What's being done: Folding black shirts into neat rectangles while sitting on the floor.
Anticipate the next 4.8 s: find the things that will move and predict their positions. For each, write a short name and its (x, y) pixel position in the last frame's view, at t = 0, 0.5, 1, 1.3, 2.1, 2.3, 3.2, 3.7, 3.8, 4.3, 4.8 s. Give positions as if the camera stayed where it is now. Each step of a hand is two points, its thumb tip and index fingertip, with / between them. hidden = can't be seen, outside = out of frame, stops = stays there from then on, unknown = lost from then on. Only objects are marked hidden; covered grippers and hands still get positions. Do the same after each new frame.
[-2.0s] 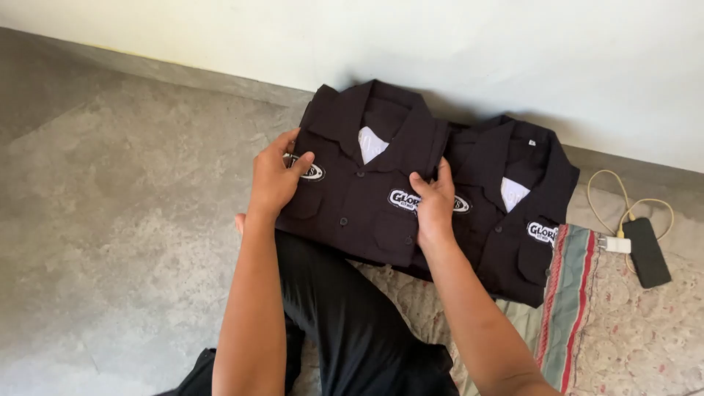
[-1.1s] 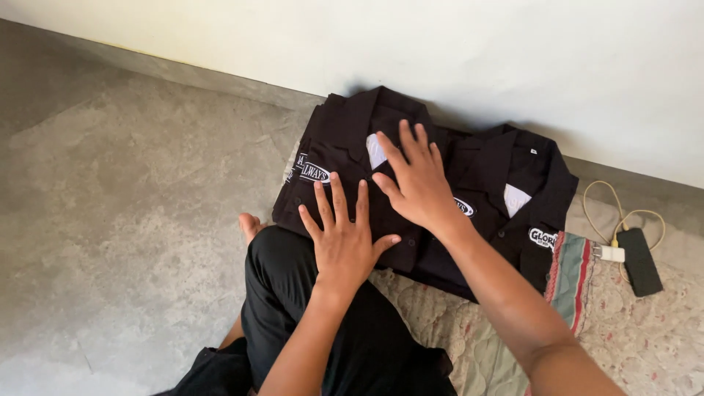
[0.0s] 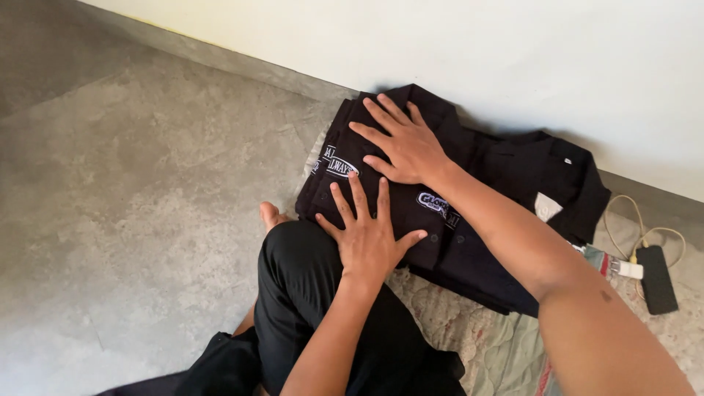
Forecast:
black shirt with white Glorius Solidarity lettering: hidden hidden hidden outside outside outside outside outside outside (49, 355) (70, 306)
left hand: (422, 238)/(382, 182) (426, 239)/(382, 177) (426, 245)/(382, 181) (403, 234)/(359, 176) outside outside outside outside outside outside (138, 388)/(117, 375)
right hand: (365, 159)/(351, 125) (364, 149)/(355, 110) (380, 165)/(374, 128) (378, 159)/(370, 123) (134, 388)/(99, 360) outside/(103, 395) (115, 386)/outside (96, 343)/(74, 358) (103, 324)/(81, 339) (178, 202)/(155, 201) (159, 247)/(137, 238)

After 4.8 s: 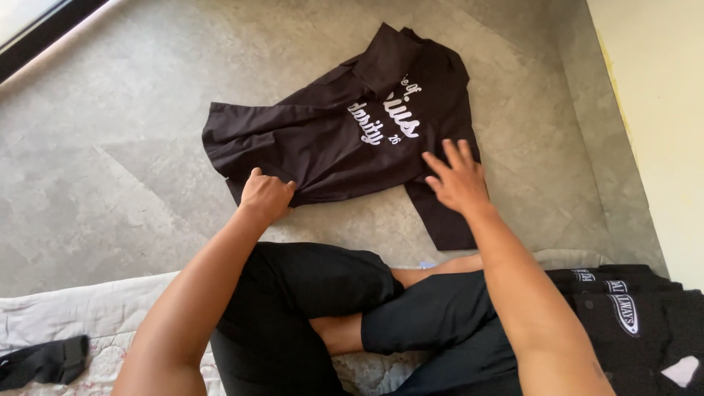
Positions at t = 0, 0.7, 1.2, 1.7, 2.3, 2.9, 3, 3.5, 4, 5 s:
black shirt with white Glorius Solidarity lettering: (350, 134) (390, 141) (379, 154) (382, 147) (375, 132) stops
left hand: (290, 211)/(291, 188) (291, 205)/(296, 199) (339, 201)/(333, 172) (424, 168)/(428, 134) (369, 87)/(366, 54) (430, 118)/(442, 92) (429, 96)/(422, 70) (405, 136)/(406, 94) (338, 99)/(327, 63) (309, 159)/(306, 126)
right hand: (430, 177)/(426, 156) (445, 190)/(461, 180) (384, 208)/(402, 161) (384, 201)/(404, 165) (386, 198)/(405, 152) (389, 198)/(405, 151) (388, 198)/(404, 151) (389, 198)/(404, 153) (387, 198)/(404, 154) (385, 203)/(400, 161)

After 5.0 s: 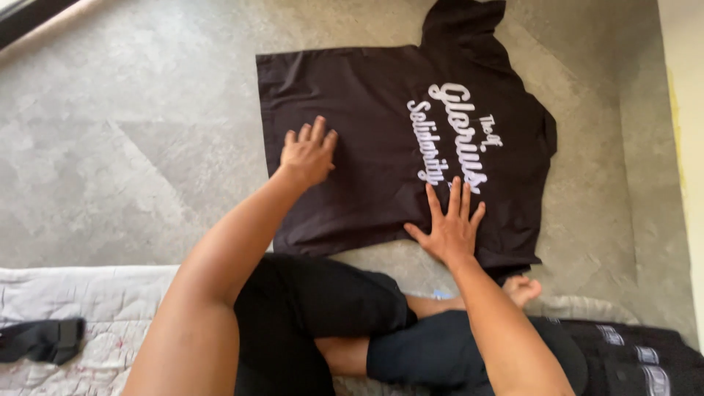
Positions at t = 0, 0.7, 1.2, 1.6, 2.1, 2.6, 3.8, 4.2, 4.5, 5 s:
black shirt with white Glorius Solidarity lettering: (401, 145) (401, 151) (403, 150) (402, 147) (400, 144) (402, 142) (401, 152) (401, 160) stops
left hand: (331, 168)/(332, 132) (348, 230)/(348, 221) (330, 222)/(330, 224) (298, 214)/(299, 200) (269, 203)/(268, 191) (253, 180)/(252, 184) (261, 180)/(257, 175) (258, 177)/(255, 172) (261, 175)/(255, 171) (318, 191)/(315, 190)
right hand: (407, 228)/(429, 185) (471, 250)/(495, 205) (524, 226)/(531, 211) (529, 235)/(521, 221) (535, 228)/(528, 208) (529, 205)/(527, 218) (512, 200)/(518, 190) (517, 202)/(522, 198) (515, 201)/(516, 198) (513, 214)/(528, 198)

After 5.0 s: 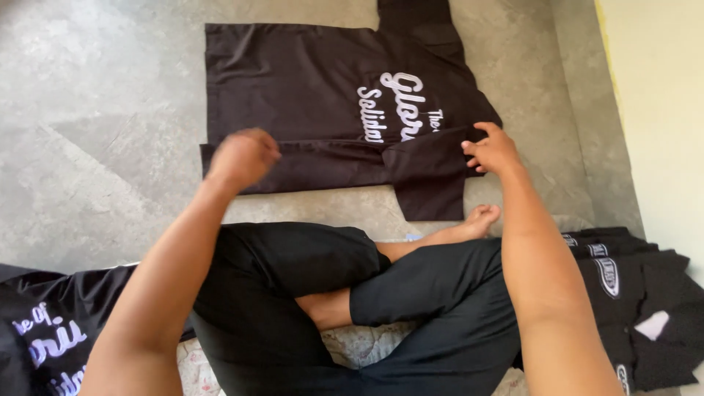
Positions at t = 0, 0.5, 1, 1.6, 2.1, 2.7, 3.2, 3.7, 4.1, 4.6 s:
left hand: (272, 154)/(269, 154) (393, 165)/(383, 151) (389, 146)/(381, 132) (391, 152)/(378, 122) (392, 154)/(383, 124) (410, 171)/(409, 135) (412, 172)/(405, 134) (411, 173)/(406, 134) (410, 172)/(401, 132) (383, 165)/(367, 122)
right hand: (465, 145)/(477, 128) (460, 153)/(478, 126) (473, 125)/(482, 108) (463, 139)/(487, 97) (464, 138)/(486, 96) (411, 152)/(411, 130) (423, 138)/(434, 111) (455, 115)/(453, 104) (406, 143)/(410, 116) (396, 159)/(405, 124)

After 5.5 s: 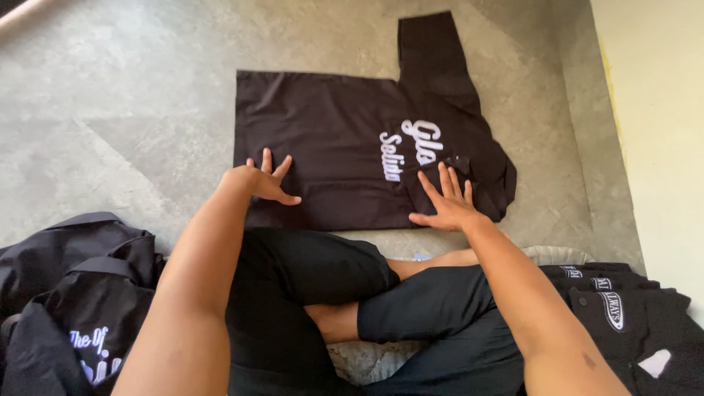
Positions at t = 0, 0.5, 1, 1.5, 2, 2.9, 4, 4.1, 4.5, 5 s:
black shirt with white Glorius Solidarity lettering: (368, 156) (372, 167) (372, 170) (371, 166) (365, 166) (368, 160) (367, 186) stops
left hand: (305, 206)/(287, 161) (282, 171)/(271, 161) (279, 171)/(267, 161) (272, 144)/(253, 123) (255, 101)/(244, 81) (242, 87)/(237, 84) (233, 157)/(220, 147) (237, 160)/(224, 148) (233, 166)/(246, 151) (239, 176)/(250, 167)
right hand: (408, 219)/(419, 174) (410, 216)/(420, 187) (416, 213)/(421, 193) (450, 154)/(454, 141) (478, 112)/(493, 97) (487, 88)/(490, 79) (486, 168)/(488, 162) (486, 167)/(487, 161) (486, 163)/(491, 159) (484, 170)/(489, 169)

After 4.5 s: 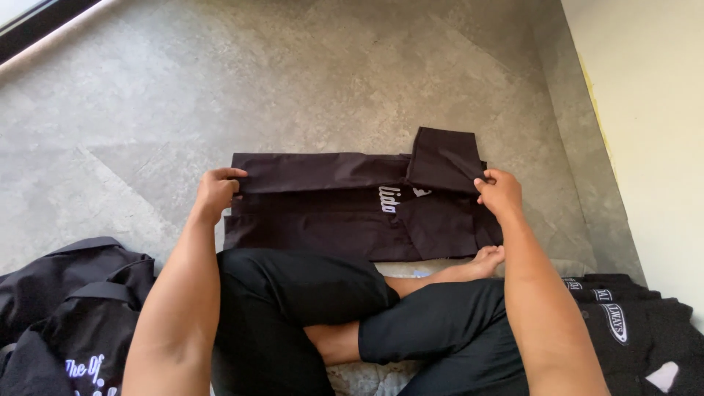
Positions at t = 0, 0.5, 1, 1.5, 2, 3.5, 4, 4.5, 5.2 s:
left hand: (232, 190)/(245, 175) (238, 200)/(249, 190) (246, 196)/(248, 184) (245, 202)/(247, 191) (235, 192)/(242, 173) (423, 191)/(415, 165) (412, 202)/(404, 164) (292, 185)/(271, 151) (288, 185)/(260, 154)
right hand: (480, 180)/(484, 177) (479, 188)/(483, 186) (476, 178)/(479, 179) (480, 187)/(481, 186) (476, 172)/(476, 172) (449, 178)/(465, 153) (412, 193)/(418, 165) (409, 195)/(420, 164) (432, 181)/(461, 161)

